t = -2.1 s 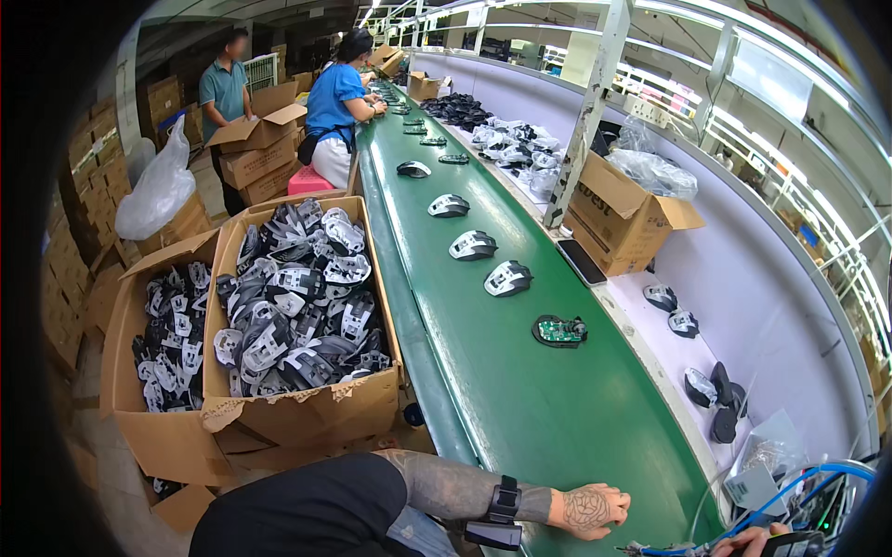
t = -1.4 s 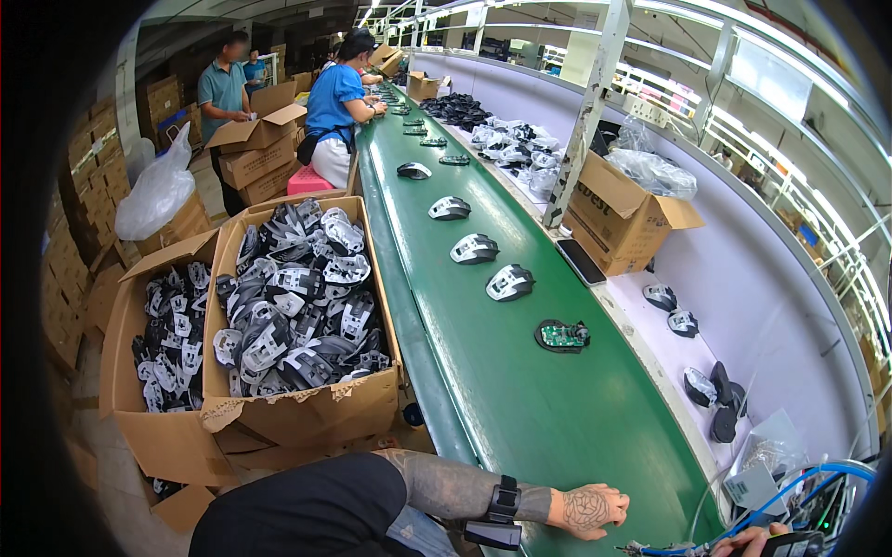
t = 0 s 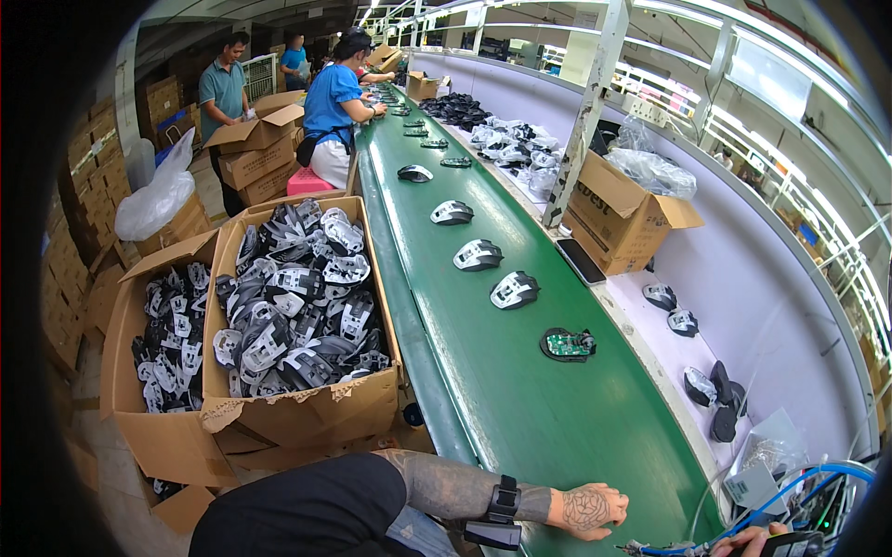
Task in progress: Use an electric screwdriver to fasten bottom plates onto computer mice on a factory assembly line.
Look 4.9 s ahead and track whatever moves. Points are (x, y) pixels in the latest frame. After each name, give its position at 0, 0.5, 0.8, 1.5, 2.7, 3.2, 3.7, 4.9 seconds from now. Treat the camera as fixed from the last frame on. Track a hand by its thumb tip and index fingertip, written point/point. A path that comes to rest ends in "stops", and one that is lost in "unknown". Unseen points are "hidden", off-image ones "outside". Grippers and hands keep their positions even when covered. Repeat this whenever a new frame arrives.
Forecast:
left hand: (603, 531)/(610, 525) (604, 532)/(611, 525) (605, 531)/(611, 524) (662, 495)/(657, 496) unknown

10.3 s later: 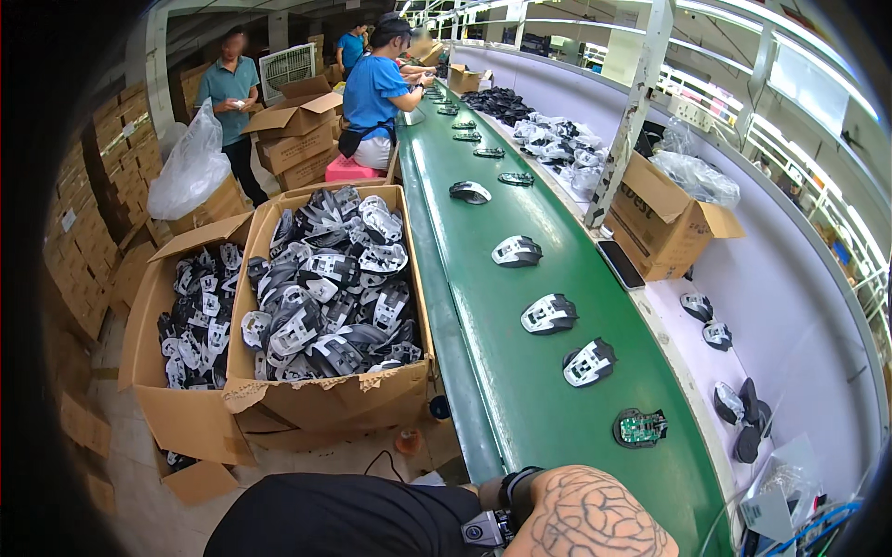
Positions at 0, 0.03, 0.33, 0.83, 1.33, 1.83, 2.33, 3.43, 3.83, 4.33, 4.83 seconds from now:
right hand: outside outside outside outside/(797, 555) outside/(794, 554) outside outside/(795, 556) outside/(781, 552) (763, 548)/(780, 547) (769, 551)/(787, 552) (767, 556)/(783, 550)

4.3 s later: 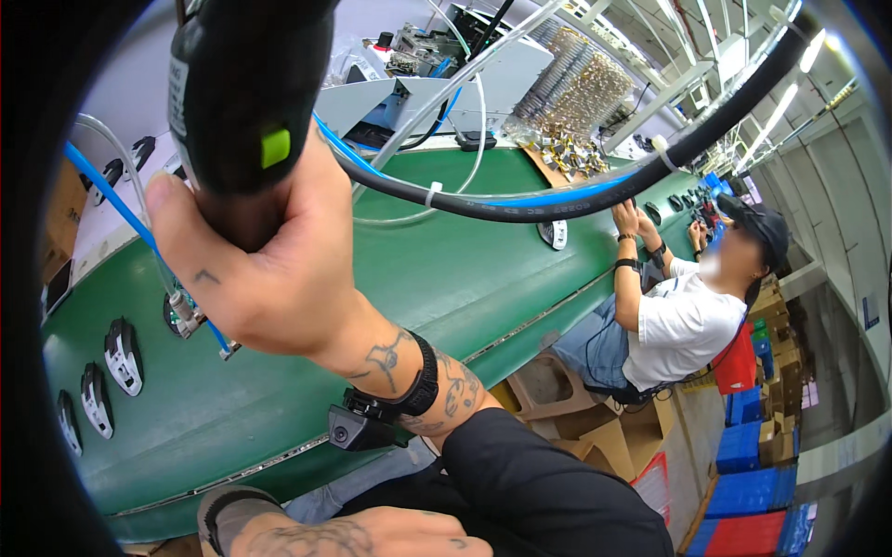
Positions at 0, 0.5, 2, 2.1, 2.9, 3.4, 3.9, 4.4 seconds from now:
black electric screwdriver: (248, 118) (286, 132) (380, 125) (338, 127) (360, 111) (347, 111) (406, 121) (404, 127)
black mouse base with circuit board: (177, 312) (177, 312) (177, 312) (177, 312) (177, 312) (227, 274) (238, 307) (237, 321)
silver and black mouse shell: (123, 356) (123, 356) (123, 356) (125, 353) (211, 267) (223, 266) (227, 294) (230, 316)
left hand: outside outside (142, 348)/(127, 369) (139, 331)/(125, 333) (231, 270)/(219, 238) (244, 279)/(233, 248) (235, 275)/(234, 260) (216, 286)/(242, 260)
right hand: (176, 193)/(211, 130) (173, 202)/(209, 140) (285, 105)/(311, 60) (280, 111)/(304, 67) (282, 99)/(314, 59) (280, 97)/(300, 67) (347, 81)/(362, 60) (388, 50)/(390, 39)

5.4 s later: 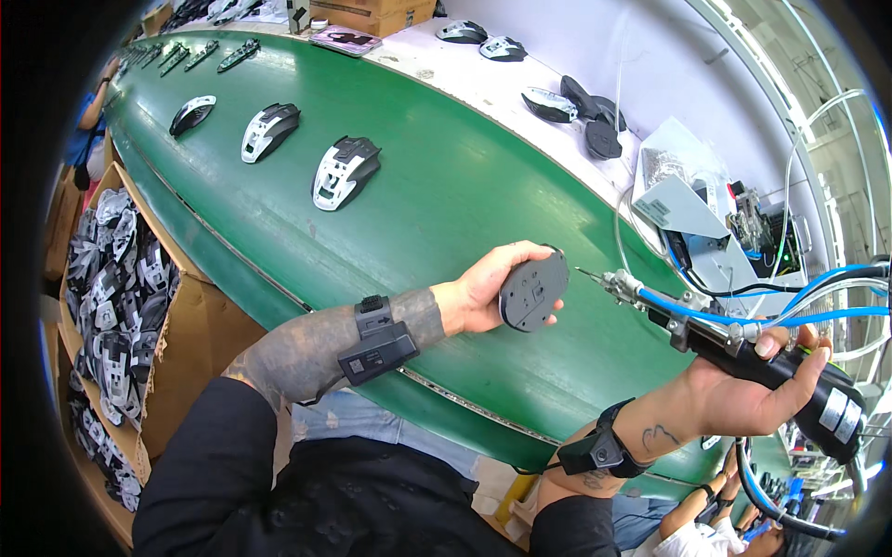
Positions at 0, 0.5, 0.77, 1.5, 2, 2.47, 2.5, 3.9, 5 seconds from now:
black electric screwdriver: (780, 379) (782, 375) (777, 380) (762, 373) (781, 396) (763, 397) (762, 395) (791, 343) (766, 386)
black mouse base with circuit board: (532, 290) (501, 304) (418, 261) (331, 238) (472, 233) (430, 259) (425, 256) hidden hidden
silver and black mouse shell: (532, 284) (532, 297) (513, 250) (506, 233) (500, 230) (519, 252) (517, 251) hidden hidden
left hand: (542, 249)/(560, 259) (560, 269)/(580, 273) (538, 223)/(542, 221) (518, 205)/(540, 197) (512, 200)/(518, 195) (528, 223)/(542, 213) (529, 223)/(543, 212) (553, 245)/(553, 248) (434, 226)/(427, 181)
right hand: (825, 361)/(816, 332) (818, 354)/(811, 322) (820, 362)/(820, 333) (810, 365)/(808, 318) (822, 384)/(819, 332) (809, 391)/(810, 332) (810, 390)/(809, 330) (795, 331)/(792, 288) (675, 377)/(725, 389)

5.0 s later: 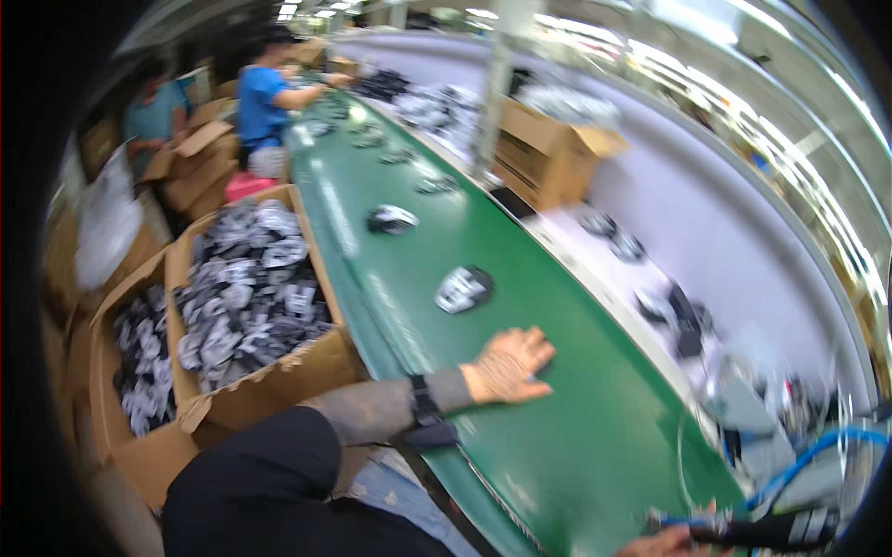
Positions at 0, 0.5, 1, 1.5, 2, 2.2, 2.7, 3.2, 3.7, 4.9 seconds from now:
black electric screwdriver: (767, 532) hidden hidden hidden hidden hidden hidden (763, 545) (764, 520) (748, 476)
silver and black mouse shell: hidden hidden (549, 348) (500, 289) (521, 284) (537, 312) (530, 294) (550, 315) (555, 322) (566, 336)
left hand: (545, 388)/(551, 352) (564, 373)/(573, 350) (544, 373)/(568, 335) (507, 307)/(508, 272) (525, 309)/(532, 268) (542, 336)/(554, 296) (533, 320)/(541, 285) (536, 343)/(561, 305) (528, 330)/(550, 297) (549, 335)/(557, 313)
right hand: (693, 526)/(732, 538) (681, 519)/(733, 540) (672, 519)/(730, 538) (675, 519)/(733, 536) (676, 523)/(735, 535) (675, 524)/(733, 538) (680, 527)/(734, 542) (678, 530)/(733, 547) (649, 511)/(720, 530) (634, 499)/(704, 514)

